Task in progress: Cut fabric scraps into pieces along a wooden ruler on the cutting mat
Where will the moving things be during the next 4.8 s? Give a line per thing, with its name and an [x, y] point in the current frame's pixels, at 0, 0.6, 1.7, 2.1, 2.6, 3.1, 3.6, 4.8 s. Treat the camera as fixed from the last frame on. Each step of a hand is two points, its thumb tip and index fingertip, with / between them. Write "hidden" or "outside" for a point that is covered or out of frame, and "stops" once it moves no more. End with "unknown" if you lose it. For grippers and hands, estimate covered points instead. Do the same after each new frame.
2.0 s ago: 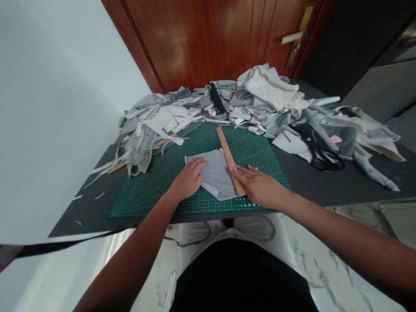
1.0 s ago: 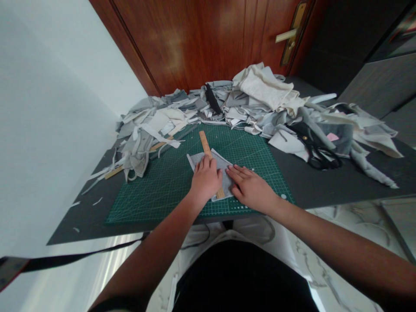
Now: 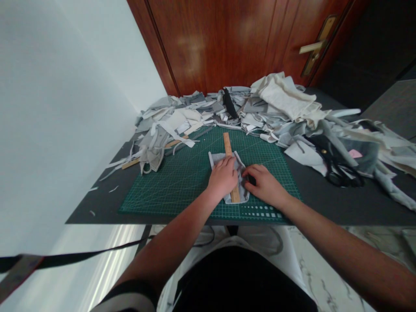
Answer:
wooden ruler: [230, 165] [193, 171] [182, 159] stops
grey knit fabric piece: [229, 178] [223, 178] [236, 163] [249, 164] [248, 157] [253, 157] [256, 173] [250, 195]
left hand: [234, 170]/[237, 159] [191, 173]/[200, 176] [229, 153]/[225, 132] [233, 159]/[228, 149] [220, 157]/[207, 151] [211, 155]/[198, 153] [208, 163]/[203, 154] [230, 179]/[233, 180]
right hand: [246, 183]/[242, 179] [249, 182]/[246, 179] [265, 142]/[268, 148] [266, 130]/[267, 135] [281, 126]/[280, 132] [298, 122]/[293, 128] [306, 144]/[305, 140] [256, 151]/[256, 163]

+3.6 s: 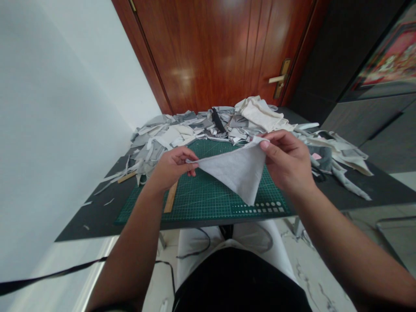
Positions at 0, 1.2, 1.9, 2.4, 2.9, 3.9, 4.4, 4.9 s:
grey knit fabric piece: [237, 169] [239, 194] [230, 189] [228, 177] [226, 180] [222, 172] [226, 165] [226, 175]
left hand: [201, 165]/[197, 160] [220, 181]/[224, 182] [222, 183]/[222, 176] [212, 172]/[211, 160] [211, 173]/[212, 165] [198, 169]/[197, 164] [210, 174]/[210, 173] [212, 168]/[211, 173]
right hand: [261, 145]/[263, 144] [241, 158]/[242, 168] [238, 183]/[235, 181] [247, 170]/[254, 165] [242, 170]/[244, 168] [247, 162]/[247, 159] [243, 171]/[242, 170] [240, 167]/[241, 172]

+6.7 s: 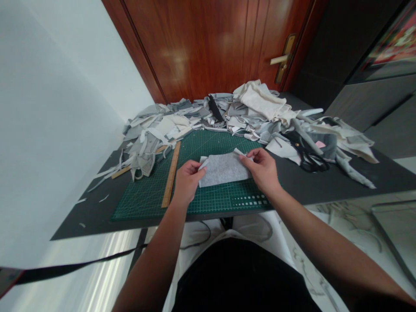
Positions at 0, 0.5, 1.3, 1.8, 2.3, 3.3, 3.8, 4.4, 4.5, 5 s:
grey knit fabric piece: [224, 169] [222, 171] [218, 168] [217, 166] [217, 159] [218, 168] [216, 168] [218, 170] [219, 172] [224, 176]
left hand: [208, 169]/[202, 170] [201, 172]/[193, 179] [192, 170]/[187, 177] [186, 165]/[180, 168] [185, 154]/[187, 155] [190, 157]/[191, 164] [190, 163]/[194, 160] [194, 172]/[199, 168] [194, 174]/[200, 169] [197, 182]/[206, 180]
right hand: [240, 157]/[248, 157] [244, 164]/[247, 161] [245, 161]/[253, 162] [249, 155]/[258, 155] [247, 144]/[246, 146] [237, 154]/[239, 154] [238, 163]/[233, 162] [240, 167]/[234, 161] [243, 167]/[236, 162] [246, 165]/[236, 159]

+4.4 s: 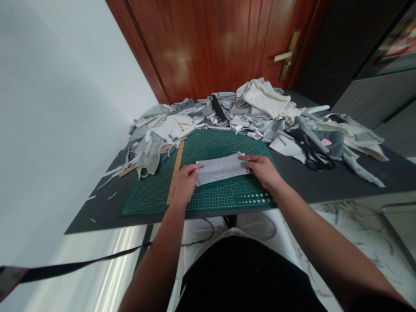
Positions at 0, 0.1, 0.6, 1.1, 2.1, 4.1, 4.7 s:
grey knit fabric piece: [221, 168] [222, 170] [227, 175] [226, 188] [224, 181] [267, 97] [253, 95]
pale grey hemmed fabric piece: [149, 159] [149, 159] [149, 159] [149, 159] [149, 159] [149, 159] [151, 181]
left hand: [198, 170]/[203, 166] [198, 173]/[203, 168] [201, 180]/[209, 178] [222, 180]/[220, 186] [219, 180]/[217, 171] [158, 157]/[151, 152] [147, 169]/[142, 163]
right hand: [243, 165]/[238, 160] [246, 165]/[239, 160] [249, 163]/[240, 157] [225, 176]/[216, 178] [235, 173]/[230, 168] [265, 102]/[267, 105] [250, 101]/[258, 94]

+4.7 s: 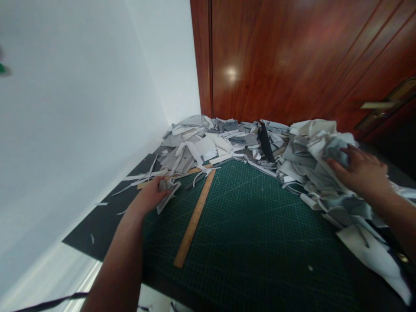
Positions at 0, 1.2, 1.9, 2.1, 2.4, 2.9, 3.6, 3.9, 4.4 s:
grey knit fabric piece: [337, 151] [360, 158] stops
pale grey hemmed fabric piece: [167, 188] [233, 201] [247, 203] [248, 193] [238, 213] [245, 195] [261, 182] [252, 213] [259, 224]
left hand: [170, 192]/[167, 179] [235, 207]/[232, 212] [248, 234]/[247, 226] [253, 237]/[257, 217] [277, 264]/[289, 232] [261, 233]/[246, 225] [233, 207]/[229, 200] [215, 255]/[225, 261] [232, 258]/[232, 252]
right hand: [330, 158]/[340, 149] [275, 235]/[275, 236] [318, 242]/[304, 232] [329, 254]/[324, 234] [295, 264]/[293, 259] [331, 252]/[330, 255] [399, 271]/[381, 249] [320, 302]/[305, 293] outside/[328, 304]

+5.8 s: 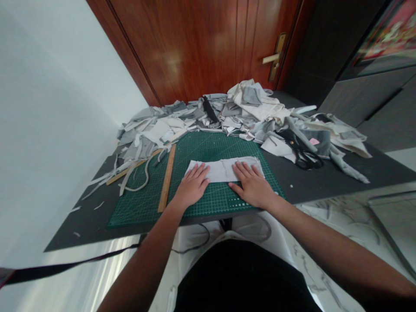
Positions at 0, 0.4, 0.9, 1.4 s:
left hand: [209, 181]/[211, 168] [200, 181]/[203, 175] [187, 169]/[189, 167] unknown
right hand: [230, 185]/[232, 168] [254, 178]/[246, 170] [265, 149]/[267, 154] [240, 158]/[246, 168]

